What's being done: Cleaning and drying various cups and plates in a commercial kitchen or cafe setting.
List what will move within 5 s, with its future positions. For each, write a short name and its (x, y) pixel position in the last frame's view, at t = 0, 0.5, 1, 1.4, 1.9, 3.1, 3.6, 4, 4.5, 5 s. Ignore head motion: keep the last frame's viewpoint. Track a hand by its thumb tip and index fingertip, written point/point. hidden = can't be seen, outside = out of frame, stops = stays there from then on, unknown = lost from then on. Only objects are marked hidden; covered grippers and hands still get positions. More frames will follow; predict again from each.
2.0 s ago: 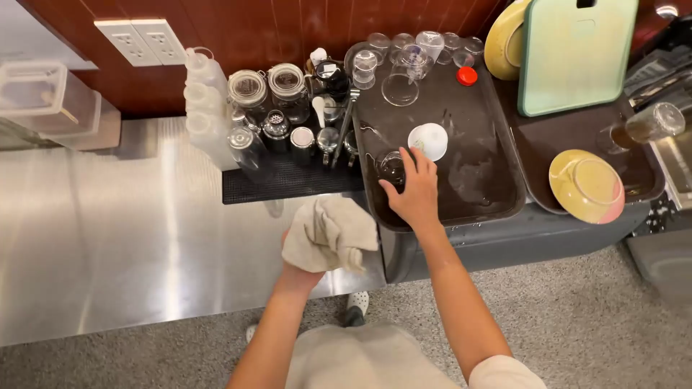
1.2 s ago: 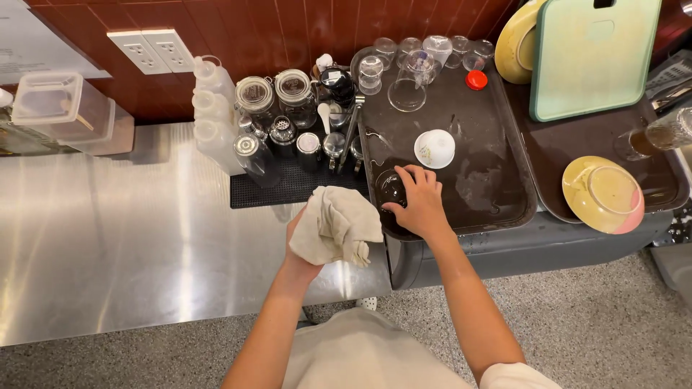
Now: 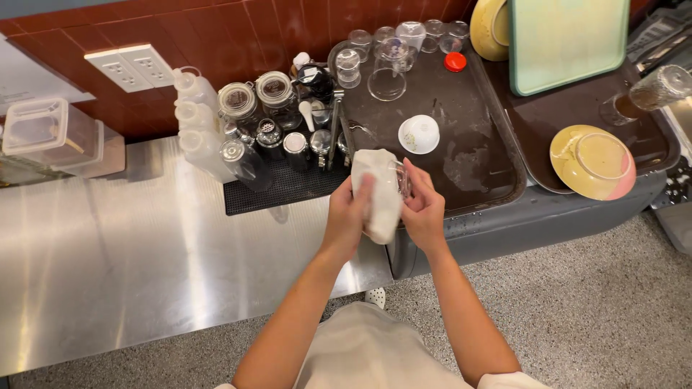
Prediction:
off-white drying cloth: (378, 192) (408, 207) (415, 193) (395, 192) (415, 200) (437, 262) outside outside outside outside
small clear glass cup: (401, 180) (442, 203) (445, 209) (435, 203) hidden (482, 318) outside hidden hidden hidden
left hand: (367, 178)/(379, 175) (417, 192)/(417, 190) (413, 159)/(419, 171) (374, 168)/(390, 174) (429, 173)/(419, 180) (444, 239)/(446, 248) outside outside outside outside
right hand: (392, 195)/(406, 161) (439, 177)/(431, 186) (448, 161)/(428, 181) (447, 159)/(432, 183) (440, 160)/(421, 184) (464, 294)/(453, 291) outside outside outside outside

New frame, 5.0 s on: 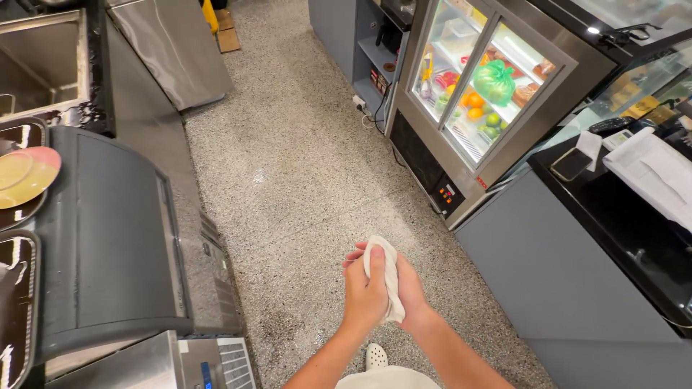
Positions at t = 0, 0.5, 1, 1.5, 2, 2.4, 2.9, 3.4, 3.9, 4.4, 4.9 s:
off-white drying cloth: (387, 278) (358, 309) (318, 341) outside outside hidden hidden hidden hidden outside outside
small clear glass cup: hidden hidden hidden (260, 331) outside hidden hidden hidden hidden hidden hidden
left hand: (376, 251)/(390, 267) (356, 272)/(365, 293) (310, 287)/(334, 286) (260, 371)/(245, 353) outside unknown
right hand: (389, 249)/(359, 248) (357, 269)/(323, 270) (329, 278)/(293, 291) (264, 295)/(244, 315) outside unknown

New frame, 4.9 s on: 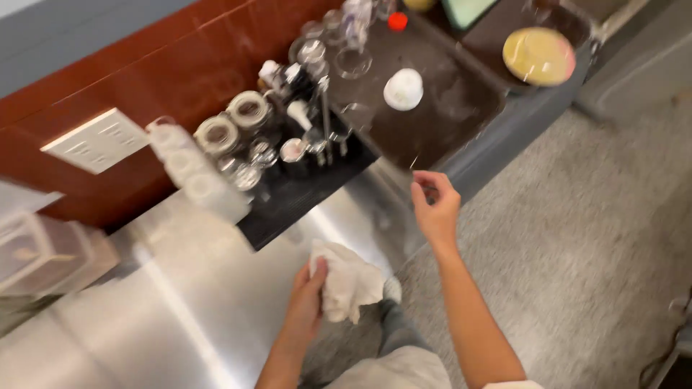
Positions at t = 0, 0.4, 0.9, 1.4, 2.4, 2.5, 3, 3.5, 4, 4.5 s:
off-white drying cloth: (348, 281) (378, 198) (377, 133) (376, 169) (375, 174) (389, 169) (370, 175) (378, 170) (415, 176) (401, 166)
small white ceramic cup: (403, 90) (398, 88) (410, 102) (399, 171) (386, 181) (398, 172) (396, 161) (403, 177) (417, 165) (439, 164)
left hand: (322, 264)/(334, 260) (345, 204)/(363, 200) (360, 139)/(371, 146) (369, 141)/(378, 147) (371, 142)/(374, 155) (390, 136)/(388, 153) (345, 161)/(358, 153) (355, 151)/(365, 152) (450, 191)/(383, 137) (393, 138)/(404, 142)
right hand: (414, 184)/(416, 175) (395, 103)/(394, 66) (415, 105)/(412, 79) (414, 144)/(410, 164) (392, 151)/(389, 173) (399, 143)/(393, 174) (416, 125)/(398, 131) (406, 127)/(391, 158) (450, 122)/(414, 158) (470, 127)/(454, 146)

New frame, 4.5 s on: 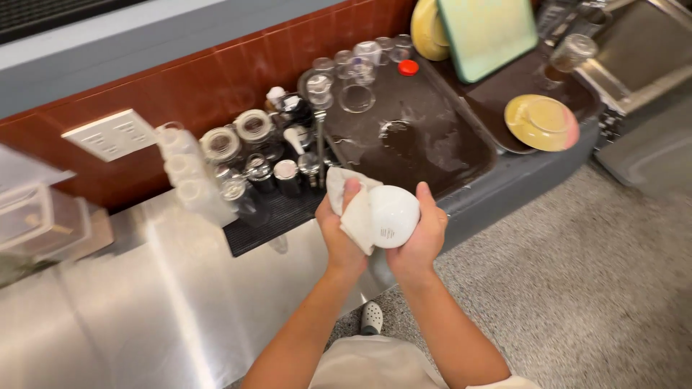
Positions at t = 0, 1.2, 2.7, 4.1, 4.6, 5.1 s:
off-white drying cloth: (355, 211) outside outside outside outside outside
small white ceramic cup: (393, 216) outside outside outside outside outside
left hand: (351, 184)/(363, 188) outside unknown
right hand: (427, 188)/(407, 202) outside outside outside outside outside

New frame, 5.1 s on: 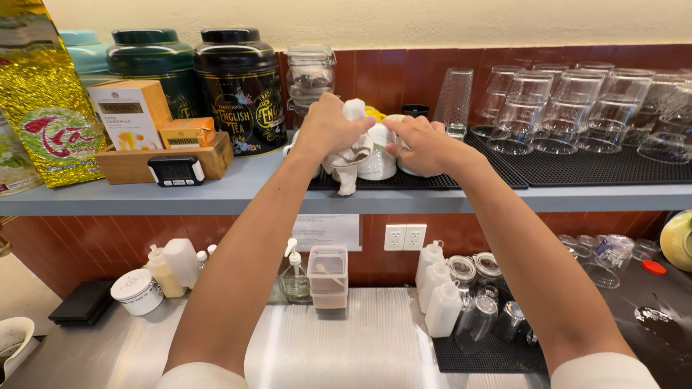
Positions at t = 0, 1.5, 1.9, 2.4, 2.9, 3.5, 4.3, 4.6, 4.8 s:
off-white drying cloth: (348, 155) outside outside outside outside outside outside outside outside
left hand: (373, 123)/(344, 123) outside outside outside outside outside outside outside outside
right hand: (388, 146)/(384, 123) outside outside outside outside outside outside outside outside

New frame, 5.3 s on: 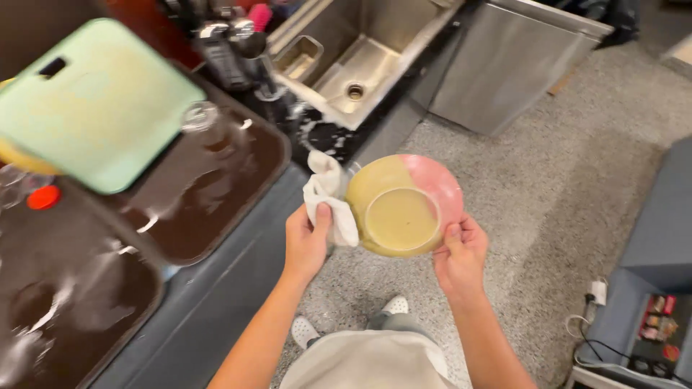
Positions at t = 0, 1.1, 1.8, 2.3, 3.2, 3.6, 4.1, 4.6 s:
off-white drying cloth: (329, 200) (687, 165) outside outside outside outside outside outside
yellow and pink plate: (403, 205) (691, 199) outside outside outside outside outside outside
left hand: (327, 209)/(334, 209) outside outside outside outside outside outside outside
right hand: (453, 222)/(446, 212) outside outside outside outside outside outside outside

